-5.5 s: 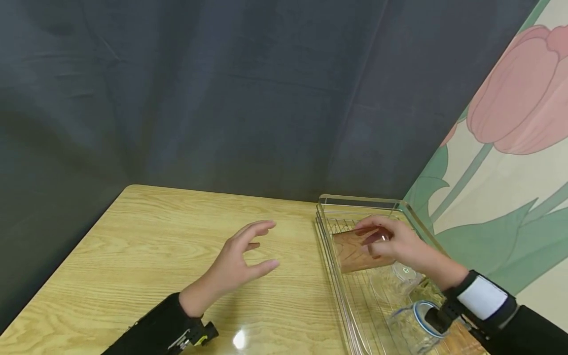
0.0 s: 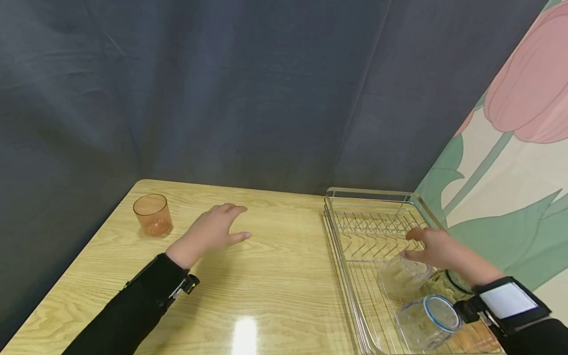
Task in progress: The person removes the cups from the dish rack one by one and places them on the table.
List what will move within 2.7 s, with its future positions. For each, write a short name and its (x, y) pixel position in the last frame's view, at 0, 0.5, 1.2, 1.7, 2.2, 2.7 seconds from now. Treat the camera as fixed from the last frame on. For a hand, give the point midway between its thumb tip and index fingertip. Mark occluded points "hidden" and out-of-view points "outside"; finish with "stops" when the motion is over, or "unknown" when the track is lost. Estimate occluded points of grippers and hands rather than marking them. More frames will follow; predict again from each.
clear faceted cup: (404, 276) (402, 276) (400, 276) (397, 276) (393, 251) hidden
left hand: (254, 221) (258, 246) (266, 259) stops
right hand: (409, 248) (403, 263) (397, 268) (396, 266) (398, 239) unknown

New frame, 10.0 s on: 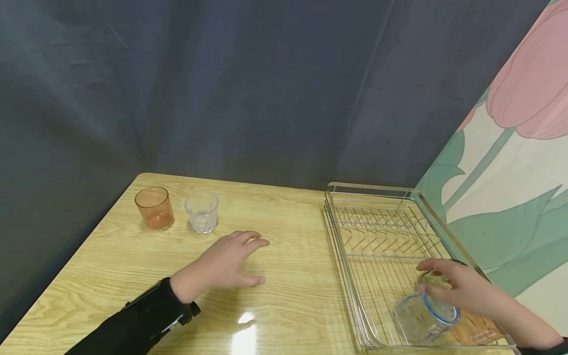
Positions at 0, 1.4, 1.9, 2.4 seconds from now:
blue-rimmed transparent cup: (426, 316) (415, 280) (419, 244) hidden
left hand: (273, 260) (274, 247) (274, 216) unknown
right hand: (424, 278) (421, 266) (426, 230) unknown

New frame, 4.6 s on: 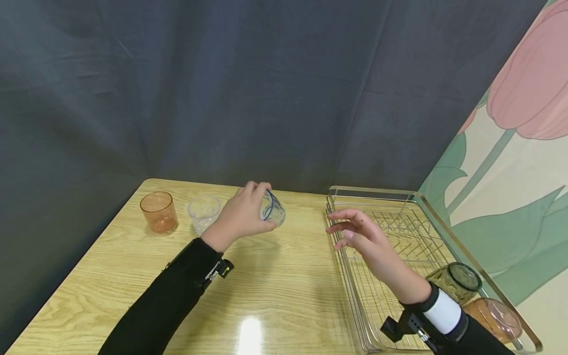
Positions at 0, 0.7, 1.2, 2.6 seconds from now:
blue-rimmed transparent cup: (269, 209) (257, 223) stops
left hand: (280, 206) (269, 215) (270, 216) (279, 210)
right hand: (343, 224) (341, 236) (336, 240) (380, 232)

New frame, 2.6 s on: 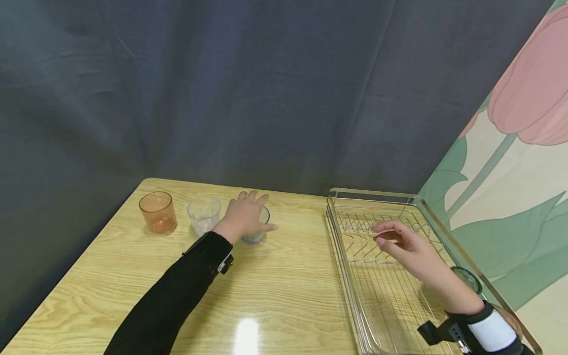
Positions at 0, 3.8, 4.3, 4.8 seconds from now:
dark smoky green cup: (455, 287) hidden hidden (436, 281)
left hand: (279, 211) (295, 272) stops

